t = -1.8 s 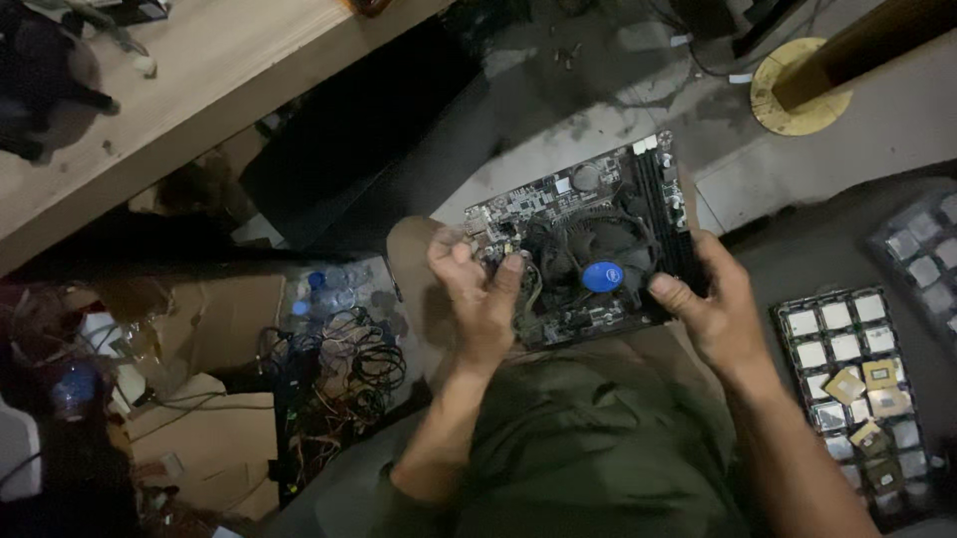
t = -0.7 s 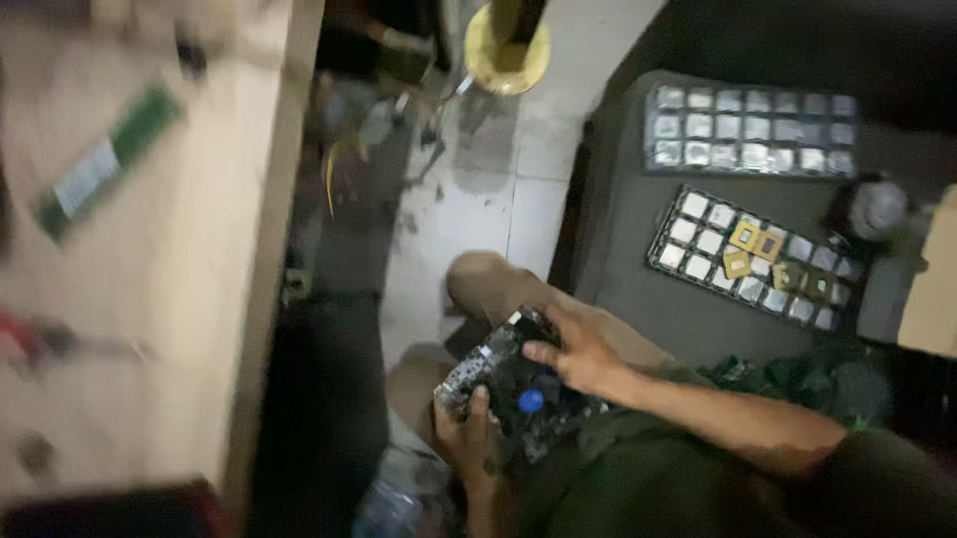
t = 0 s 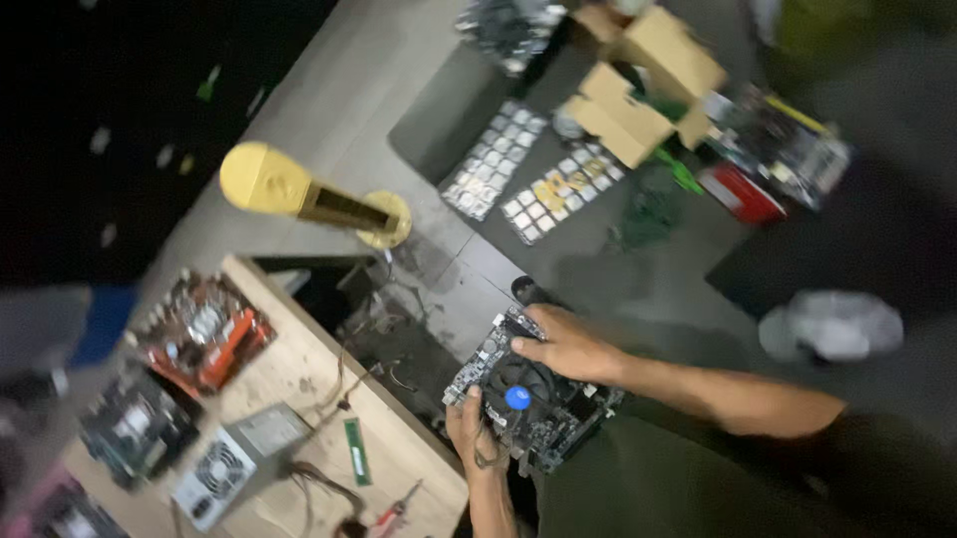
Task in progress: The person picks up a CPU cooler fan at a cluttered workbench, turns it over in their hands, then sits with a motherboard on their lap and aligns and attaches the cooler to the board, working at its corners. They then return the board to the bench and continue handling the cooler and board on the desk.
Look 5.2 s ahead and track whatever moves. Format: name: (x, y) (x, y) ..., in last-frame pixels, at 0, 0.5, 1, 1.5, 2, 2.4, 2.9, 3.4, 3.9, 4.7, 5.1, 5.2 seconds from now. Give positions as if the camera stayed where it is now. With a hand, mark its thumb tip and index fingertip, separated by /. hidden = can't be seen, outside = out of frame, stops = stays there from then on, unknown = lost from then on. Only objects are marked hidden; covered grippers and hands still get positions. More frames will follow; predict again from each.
motherboard with blue-labeled cooler fan: (531, 396) (562, 386) (673, 115) (647, 73) (654, 87) (643, 72) hidden hidden hidden hidden hidden hidden
left hand: (477, 388)/(476, 373) (492, 357)/(495, 336) (479, 445)/(460, 436) (504, 436)/(494, 433) (519, 468)/(512, 465) (516, 450)/(507, 444) outside (403, 525)/(410, 519) (421, 459)/(409, 462) (219, 488)/(226, 508) (263, 455)/(275, 469) (266, 453)/(279, 467)
right hand: (520, 342)/(526, 313) (624, 411)/(596, 392) (686, 132)/(683, 126) (665, 88)/(663, 95) (661, 128)/(687, 109) (654, 105)/(683, 84) (405, 241)/(397, 239) (275, 465)/(271, 465) (324, 425)/(326, 425) (26, 443)/(46, 437) (44, 524)/(24, 537) (52, 522)/(32, 537)

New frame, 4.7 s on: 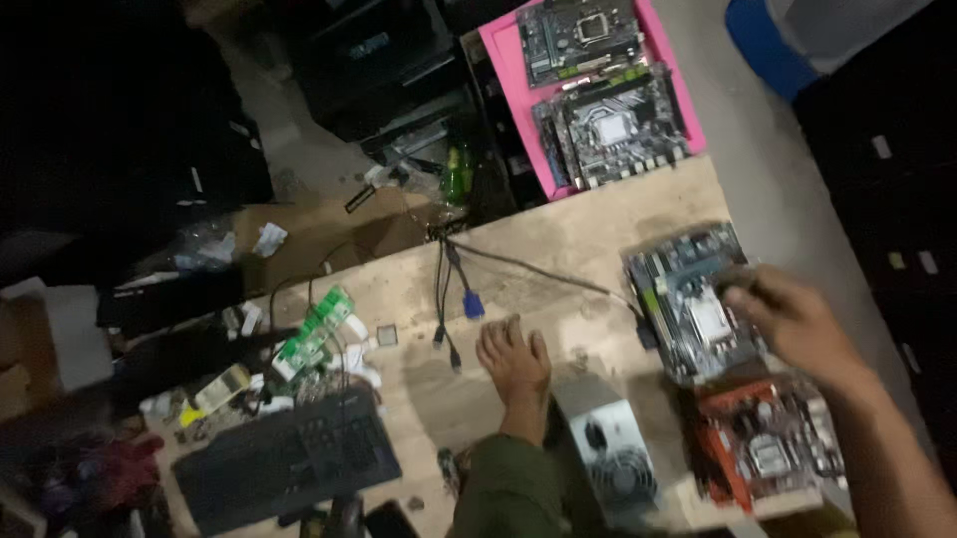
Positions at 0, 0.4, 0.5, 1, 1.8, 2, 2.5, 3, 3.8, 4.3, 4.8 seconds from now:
black bare motherboard: (621, 129) (621, 129) (621, 129) (627, 131) (831, 36) (753, 24) (652, 33) (564, 41) (586, 42) (586, 42) hidden
gray-brown bare motherboard: hidden hidden hidden hidden (611, 139) (611, 139) (611, 139) (611, 139) (625, 150) (768, 153) (526, 394)
left hand: (538, 328)/(513, 308) (540, 355)/(518, 340) (540, 358)/(518, 344) (542, 368)/(522, 352) (544, 365)/(522, 346) (544, 362)/(523, 344) (543, 349)/(524, 331) (544, 357)/(524, 341) (545, 358)/(525, 339) (545, 336)/(519, 312) (467, 444)/(483, 410)
right hand: (726, 292)/(714, 278) (608, 112)/(607, 80) (603, 115)/(600, 83) (607, 103)/(601, 95) (716, 44)/(721, 24) (692, 29)/(700, 11) unknown

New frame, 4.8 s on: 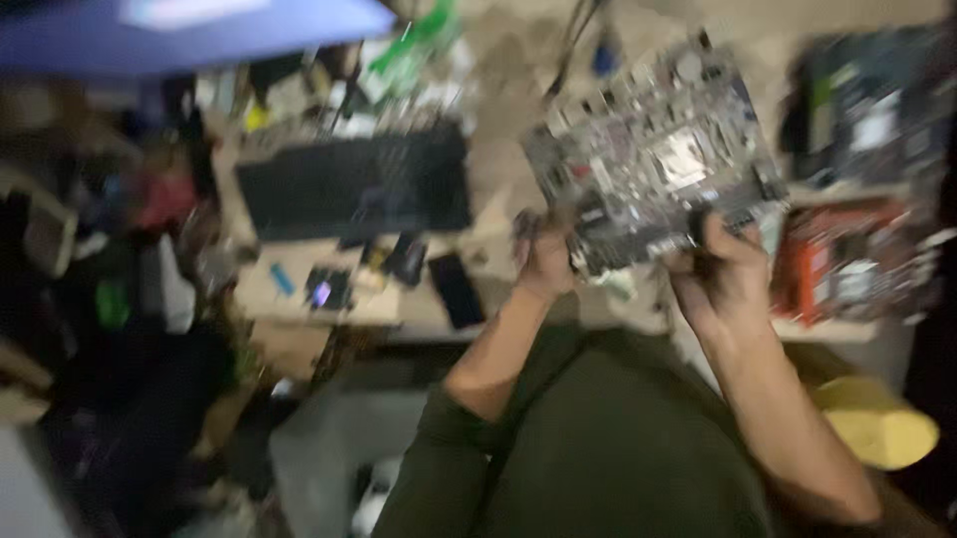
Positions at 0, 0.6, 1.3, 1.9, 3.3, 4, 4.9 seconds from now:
gray-brown bare motherboard: (655, 157) (383, 255) (587, 194) (552, 199) (535, 193) (546, 194) (557, 205)
power supply cable bundle with 24-pin connector: hidden (554, 232) (597, 291) (588, 285) (639, 309) (609, 315) (594, 285)
left hand: (577, 191)/(592, 172) (357, 307)/(356, 276) (569, 184)/(574, 180) (533, 193)/(523, 192) (527, 254)/(528, 227) (540, 252)/(542, 229) (560, 275)/(571, 245)
right hand: (712, 218)/(713, 198) (558, 243)/(568, 232) (611, 313)/(598, 292) (581, 285)/(585, 291) (604, 323)/(625, 337) (591, 316)/(594, 313) (594, 277)/(586, 275)

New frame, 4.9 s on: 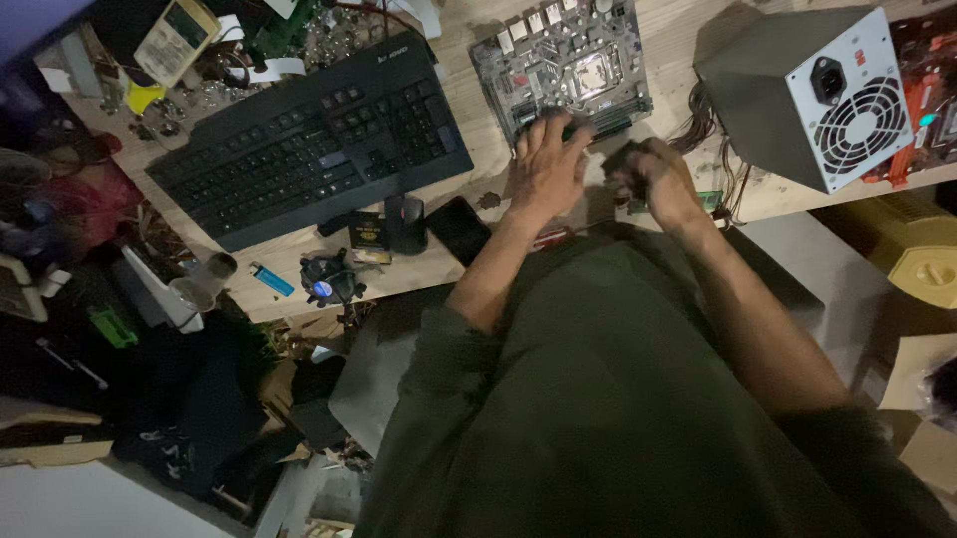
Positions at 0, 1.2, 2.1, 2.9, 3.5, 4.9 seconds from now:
power supply cable bundle with 24-pin connector: (628, 172) (613, 156) (610, 150) (615, 159) stops
thin CPU power cable with small connector: hidden hidden hidden (657, 110) (652, 60) (643, 45)
left hand: (583, 169)/(591, 128) (592, 150)/(595, 131) (588, 145)/(595, 127) (638, 110)/(642, 92) (615, 36)/outside (614, 52)/(638, 29)
right hand: (627, 162)/(615, 161) (622, 139)/(612, 143) (621, 120)/(615, 122) (653, 122)/(652, 91) (656, 61)/(655, 44) (646, 53)/(647, 45)

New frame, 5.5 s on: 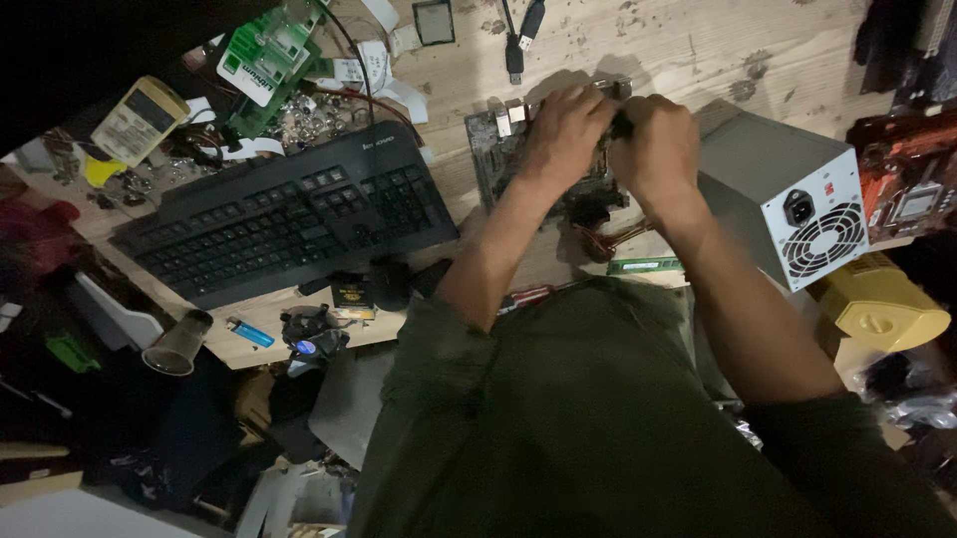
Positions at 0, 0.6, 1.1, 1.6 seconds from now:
thin CPU power cable with small connector: (621, 124) (626, 114) (620, 125) (611, 94)
left hand: (604, 117)/(618, 95) (599, 115)/(617, 93) (599, 132)/(614, 109) (547, 113)/(546, 71)
right hand: (627, 123)/(622, 114) (626, 113)/(623, 105) (623, 133)/(627, 124) (613, 105)/(618, 85)

